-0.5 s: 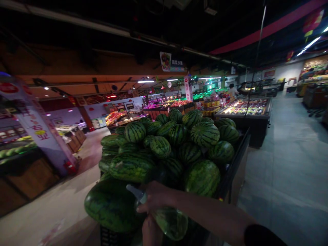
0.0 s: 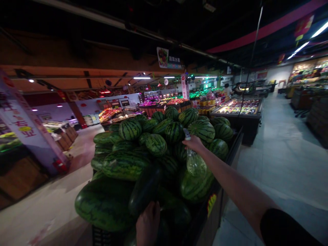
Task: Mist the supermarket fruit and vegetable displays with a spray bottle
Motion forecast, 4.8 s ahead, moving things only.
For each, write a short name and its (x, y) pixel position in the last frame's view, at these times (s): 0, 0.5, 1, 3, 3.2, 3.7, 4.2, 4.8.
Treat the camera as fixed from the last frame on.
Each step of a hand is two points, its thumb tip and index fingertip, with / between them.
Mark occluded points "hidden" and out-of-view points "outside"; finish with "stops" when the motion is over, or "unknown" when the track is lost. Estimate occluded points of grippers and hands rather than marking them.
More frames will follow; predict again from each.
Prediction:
clear yellow-green spray bottle: (194, 156) (182, 206) (217, 187) (225, 151) (224, 138) (238, 161) (250, 155) (249, 139)
left hand: (155, 204)/(158, 212) (156, 205)/(157, 211) (157, 204)/(156, 212) (203, 160)/(204, 165) (202, 164)/(202, 163) unknown
right hand: (183, 143)/(183, 141) (163, 197)/(160, 190) (196, 174)/(195, 170) (211, 145)/(210, 143) (213, 131)/(213, 130) (225, 159)/(221, 156) (237, 149)/(234, 147) (239, 133)/(239, 132)

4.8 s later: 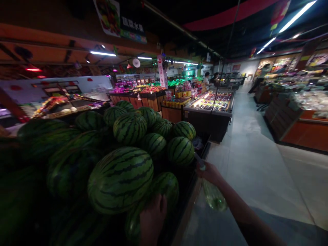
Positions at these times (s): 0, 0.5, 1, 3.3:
clear yellow-green spray bottle: (211, 188) (172, 160) (154, 144) hidden
left hand: (163, 196)/(161, 203) (159, 196)/(162, 202) (159, 196)/(162, 202) (182, 149)/(179, 152)
right hand: (197, 171)/(197, 168) (157, 150)/(157, 147) (137, 136)/(138, 134) unknown

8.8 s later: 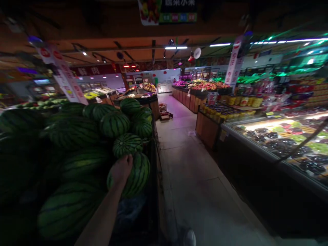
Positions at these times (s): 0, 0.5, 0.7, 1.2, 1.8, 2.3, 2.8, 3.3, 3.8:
clear yellow-green spray bottle: hidden hidden hidden (162, 173) (168, 144) (161, 143) (164, 137) (164, 128) (150, 129)
left hand: (131, 156)/(128, 161) (128, 157)/(126, 162) (128, 159)/(126, 165) (122, 149)/(125, 156) (125, 150)/(126, 157) (124, 151)/(124, 159) (122, 152)/(123, 160) (122, 153)/(121, 161) (120, 155)/(120, 162)

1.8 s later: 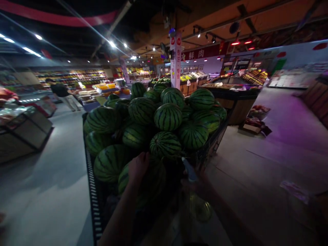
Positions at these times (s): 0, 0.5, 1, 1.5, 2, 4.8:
clear yellow-green spray bottle: (197, 197) (188, 185) (200, 180) (218, 161) (189, 151) (222, 124)
left hand: (148, 154)/(146, 160) (147, 154)/(144, 161) (145, 154)/(143, 160) (145, 154)/(142, 160) (142, 155)/(141, 160) (192, 120)/(191, 127)
right hand: (182, 181)/(185, 175) (170, 175)/(173, 170) (183, 177)/(182, 169) (203, 145)/(205, 148) (171, 141)/(174, 139) (208, 120)/(208, 119)

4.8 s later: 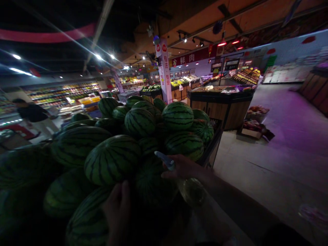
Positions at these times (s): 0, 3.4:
clear yellow-green spray bottle: (188, 184) (215, 129)
left hand: (136, 177)/(136, 188) (186, 133)/(184, 138)
right hand: (163, 177)/(166, 170) (202, 120)/(202, 119)

